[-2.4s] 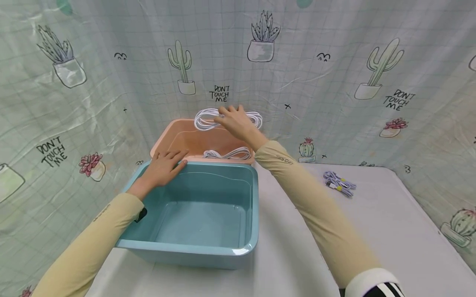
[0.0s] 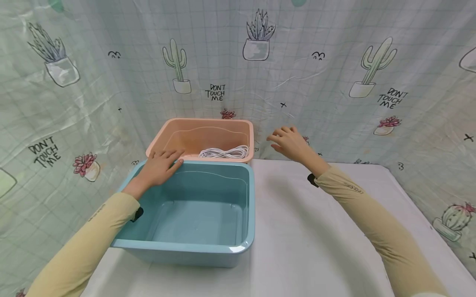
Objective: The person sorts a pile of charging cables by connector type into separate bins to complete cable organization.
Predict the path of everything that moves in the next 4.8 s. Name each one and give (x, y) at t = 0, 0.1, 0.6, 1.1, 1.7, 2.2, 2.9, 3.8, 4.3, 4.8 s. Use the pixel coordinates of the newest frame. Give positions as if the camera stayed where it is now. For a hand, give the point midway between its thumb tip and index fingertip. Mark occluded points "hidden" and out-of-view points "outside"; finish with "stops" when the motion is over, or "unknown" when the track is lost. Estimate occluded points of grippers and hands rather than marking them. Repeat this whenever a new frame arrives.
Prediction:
purple cable with yellow tie: (335, 186) (335, 186) (335, 186) (335, 186) (335, 186) (334, 186) (334, 185) (335, 183) (325, 179) (312, 174)
right hand: (268, 145) (274, 149) (302, 165) (324, 174) (334, 182) (335, 186) (337, 186) (338, 184) (327, 181) (314, 176)

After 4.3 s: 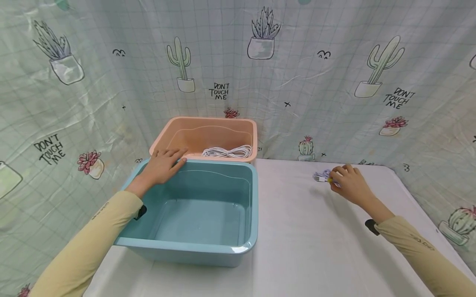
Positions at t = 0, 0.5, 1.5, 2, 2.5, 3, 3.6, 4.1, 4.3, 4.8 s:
purple cable with yellow tie: (329, 179) (317, 174) (283, 166) (254, 172) (227, 173) (202, 181) (196, 187) (222, 220) stops
right hand: (331, 182) (318, 176) (285, 167) (257, 173) (231, 172) (206, 177) (199, 183) (205, 181) (209, 182) (232, 179)

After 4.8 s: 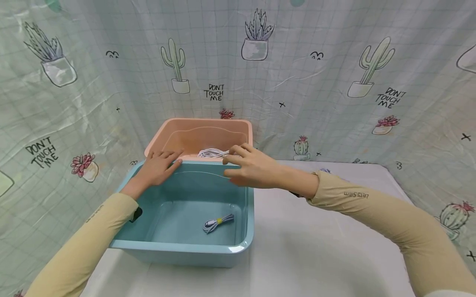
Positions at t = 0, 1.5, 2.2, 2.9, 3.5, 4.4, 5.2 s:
right hand: (227, 180) (326, 170) (344, 171) (335, 176) (332, 180) (334, 181) (336, 174)

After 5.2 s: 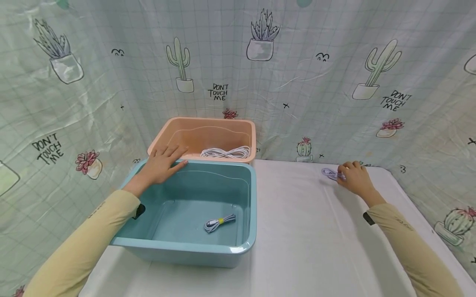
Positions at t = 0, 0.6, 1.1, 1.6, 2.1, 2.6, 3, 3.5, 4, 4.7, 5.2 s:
purple cable bundle: (337, 176) (333, 169) (319, 165) (308, 163) (297, 162) (281, 165) (268, 168) (246, 172) (226, 183) (217, 202) (189, 202)
right hand: (339, 176) (334, 172) (321, 167) (310, 165) (300, 164) (284, 165) (269, 167) (248, 172) (228, 180) (216, 190) (226, 189)

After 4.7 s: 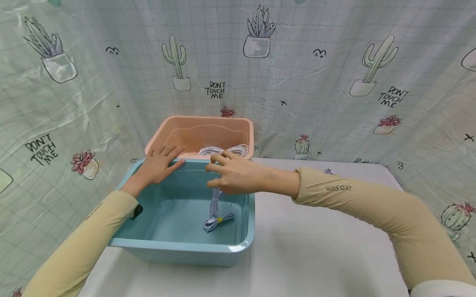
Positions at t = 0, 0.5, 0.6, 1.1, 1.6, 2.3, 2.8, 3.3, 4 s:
purple cable bundle: (215, 201) (186, 202) stops
purple cable with yellow tie: (329, 172) (329, 172) (329, 172) (329, 172) (329, 172) (329, 172) (329, 172) (329, 172) (340, 176)
right hand: (214, 189) (224, 188) (227, 187) (252, 175) (282, 166) (330, 161) (342, 166) (342, 176) (342, 181)

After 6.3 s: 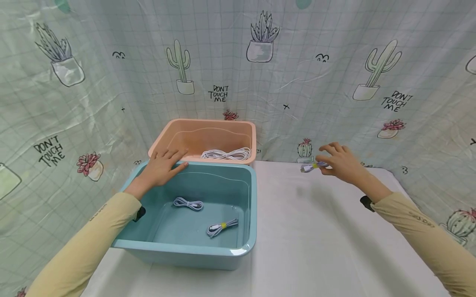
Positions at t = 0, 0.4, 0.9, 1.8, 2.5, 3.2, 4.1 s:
purple cable with yellow tie: (315, 166) (304, 165) (288, 162) (262, 162) (238, 175) (220, 192) (205, 226)
right hand: (319, 166) (309, 164) (291, 162) (266, 162) (241, 173) (222, 191) (219, 201)

